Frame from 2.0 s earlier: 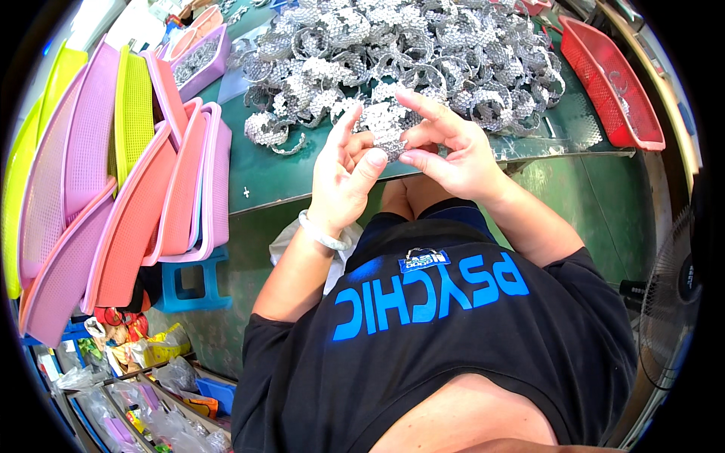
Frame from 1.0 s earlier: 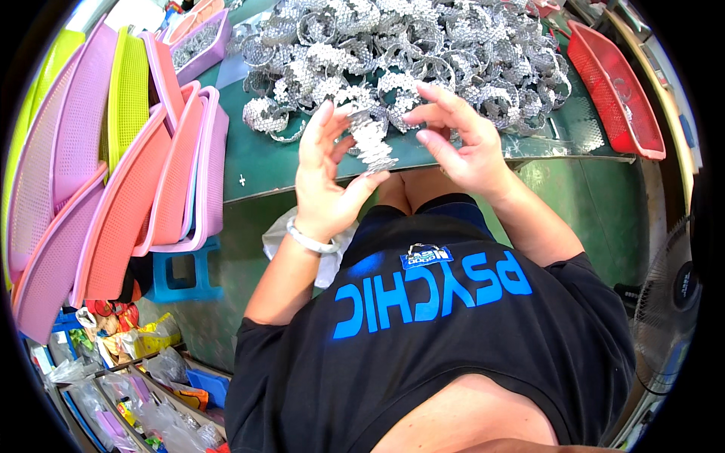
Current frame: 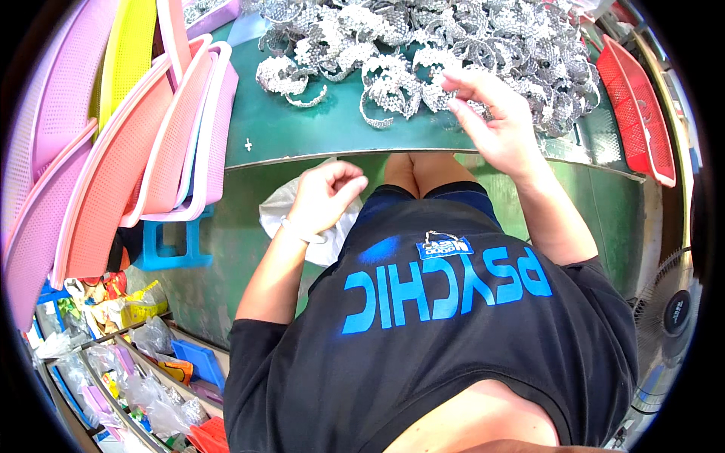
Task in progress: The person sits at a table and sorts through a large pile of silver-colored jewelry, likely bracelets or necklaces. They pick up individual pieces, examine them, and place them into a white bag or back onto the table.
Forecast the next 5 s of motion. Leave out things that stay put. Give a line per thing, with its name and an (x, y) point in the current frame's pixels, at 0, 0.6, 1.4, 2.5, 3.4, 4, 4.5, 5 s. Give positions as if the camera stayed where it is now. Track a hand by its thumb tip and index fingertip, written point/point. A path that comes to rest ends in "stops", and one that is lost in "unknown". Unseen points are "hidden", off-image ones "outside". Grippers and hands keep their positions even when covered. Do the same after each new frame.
silver studded cuff bracelet: (392, 91) (396, 93) (390, 110) (399, 109) (417, 119) (410, 122) (408, 125) (409, 117)
left hand: (358, 183)/(355, 175) (371, 95)/(369, 86) (363, 135)/(351, 84) (383, 131)/(376, 81) (398, 140)/(391, 100) (380, 133)/(381, 104) (369, 130)/(380, 107) (352, 111)/(388, 124)
right hand: (455, 104)/(446, 75) (438, 135)/(427, 112) (402, 123)/(411, 96) (428, 133)/(431, 91) (441, 137)/(451, 89) (436, 143)/(451, 83) (434, 147)/(445, 83) (449, 109)/(436, 77)

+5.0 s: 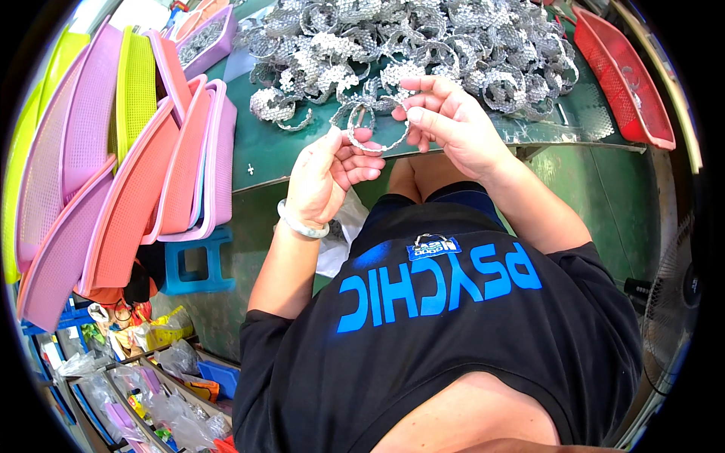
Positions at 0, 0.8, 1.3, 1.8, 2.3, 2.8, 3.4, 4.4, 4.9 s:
silver studded cuff bracelet: (377, 127) (377, 135) (378, 139) (379, 141) (380, 140) (391, 137) (384, 126) (380, 118) (378, 123)
left hand: (330, 129)/(367, 136) (349, 147)/(354, 120) (368, 175)/(335, 110) (370, 177)/(333, 111) (375, 178)/(335, 112) (399, 169)/(349, 103) (400, 154)/(336, 93) (393, 149)/(340, 109) (379, 146)/(336, 99)
right hand: (413, 113)/(401, 86) (417, 138)/(410, 71) (418, 147)/(425, 63) (419, 145)/(423, 66) (421, 145)/(418, 68) (409, 170)/(413, 66) (416, 159)/(423, 63) (408, 141)/(406, 82) (411, 145)/(405, 82)

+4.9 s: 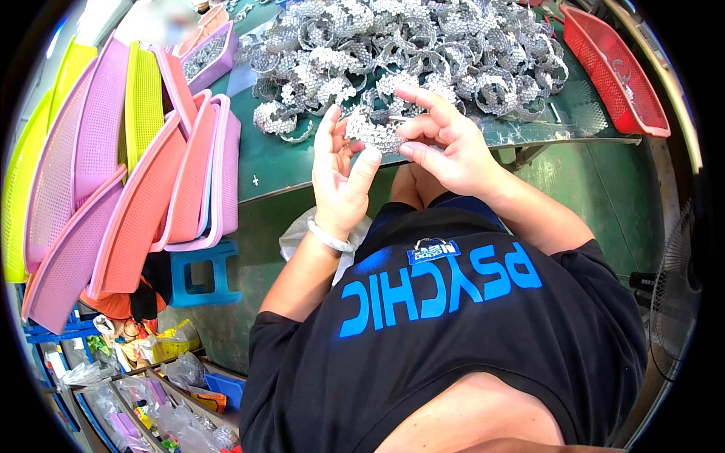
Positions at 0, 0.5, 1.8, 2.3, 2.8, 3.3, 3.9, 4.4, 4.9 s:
silver studded cuff bracelet: (375, 131) (377, 133) (481, 66) (500, 59) (504, 57) (508, 58) (507, 61) stops
left hand: (376, 153)/(335, 111) (383, 149)/(355, 108) (489, 81)/(462, 48) (502, 74)/(478, 38) (513, 74)/(482, 34) (522, 78)/(484, 35) (519, 77)/(485, 39) (514, 72)/(488, 42) (510, 70)/(490, 45)
right hand: (406, 151)/(398, 91) (410, 151)/(399, 94) (504, 91)/(516, 41) (521, 80)/(538, 34) (527, 80)/(544, 33) stops

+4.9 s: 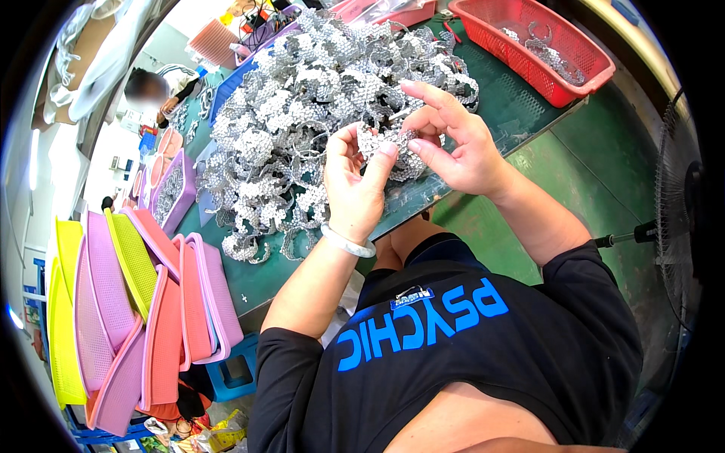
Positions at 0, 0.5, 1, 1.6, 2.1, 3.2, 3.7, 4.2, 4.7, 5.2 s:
silver studded cuff bracelet: (385, 142) (384, 135) (382, 134) (380, 130) (385, 135) (383, 134) (364, 139) (364, 140) (361, 139) (367, 136)
left hand: (389, 146)/(366, 125) (392, 153)/(357, 118) (387, 152)/(353, 114) (365, 143)/(364, 119) (365, 142)/(374, 120) (353, 142)/(379, 123) (332, 144)/(375, 124) (333, 145)/(379, 124) (334, 142)/(375, 122) (334, 139)/(370, 121)

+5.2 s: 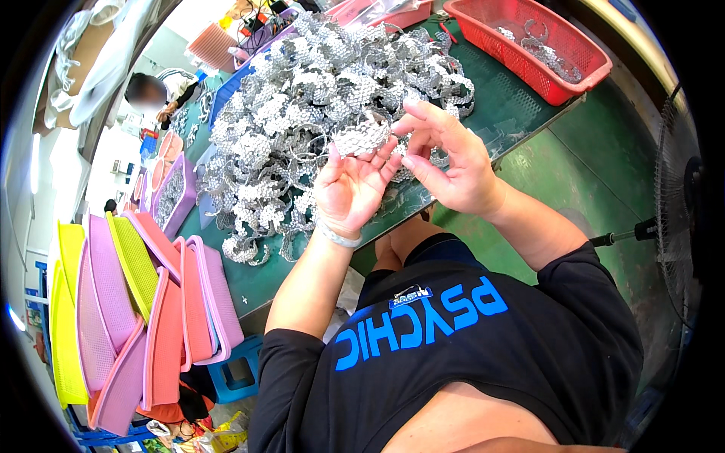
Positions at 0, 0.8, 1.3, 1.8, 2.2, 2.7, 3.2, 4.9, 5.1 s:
silver studded cuff bracelet: (361, 138) (377, 144) (375, 146) (372, 146) stops
left hand: (329, 142)/(365, 123) (362, 149)/(355, 131) (364, 151)/(351, 132) (364, 149)/(347, 132) (367, 151)/(347, 131) (385, 158)/(339, 132) (384, 158)/(338, 133) (381, 168)/(346, 130) (379, 171)/(344, 129)
right hand: (409, 160)/(407, 104) (402, 155)/(399, 99) (399, 160)/(396, 102) (397, 164)/(392, 103) (398, 164)/(392, 104) (397, 162)/(391, 104) (397, 161)/(389, 103) (400, 161)/(384, 118) (398, 162)/(380, 121)

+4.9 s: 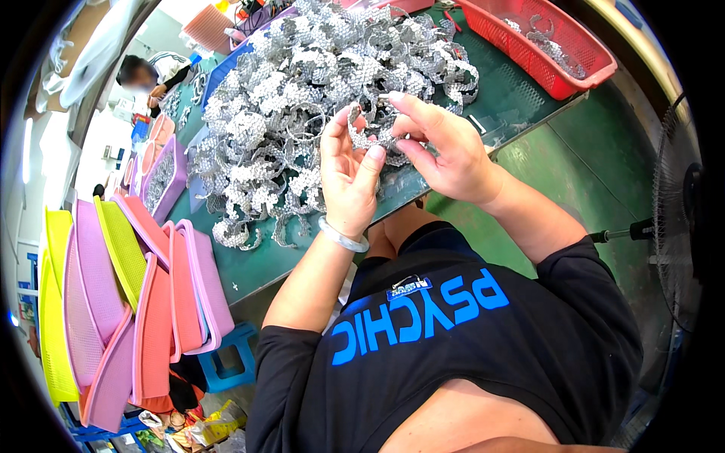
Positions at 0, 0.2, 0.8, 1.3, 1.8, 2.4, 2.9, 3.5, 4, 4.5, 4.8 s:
silver studded cuff bracelet: (373, 127) (371, 128) (371, 131) (504, 9) hidden hidden hidden hidden hidden hidden hidden
silver studded cuff bracelet: hidden hidden hidden hidden hidden (294, 124) (328, 149) (339, 160) (343, 174) (321, 189) (318, 194)
left hand: (383, 149)/(349, 109) (381, 152)/(346, 108) (379, 154)/(347, 110) (361, 183)/(348, 141) (303, 215)/(297, 191) (300, 237)/(293, 221) (318, 234)/(312, 216) unknown
right hand: (404, 143)/(392, 96) (403, 143)/(388, 98) (405, 145)/(388, 116) (521, 22)/outside (450, 60)/(435, 34) (309, 123)/(289, 111) (343, 177)/(325, 135) (363, 166)/(346, 142) (354, 169)/(342, 143) (336, 192)/(324, 164) (339, 182)/(323, 164)

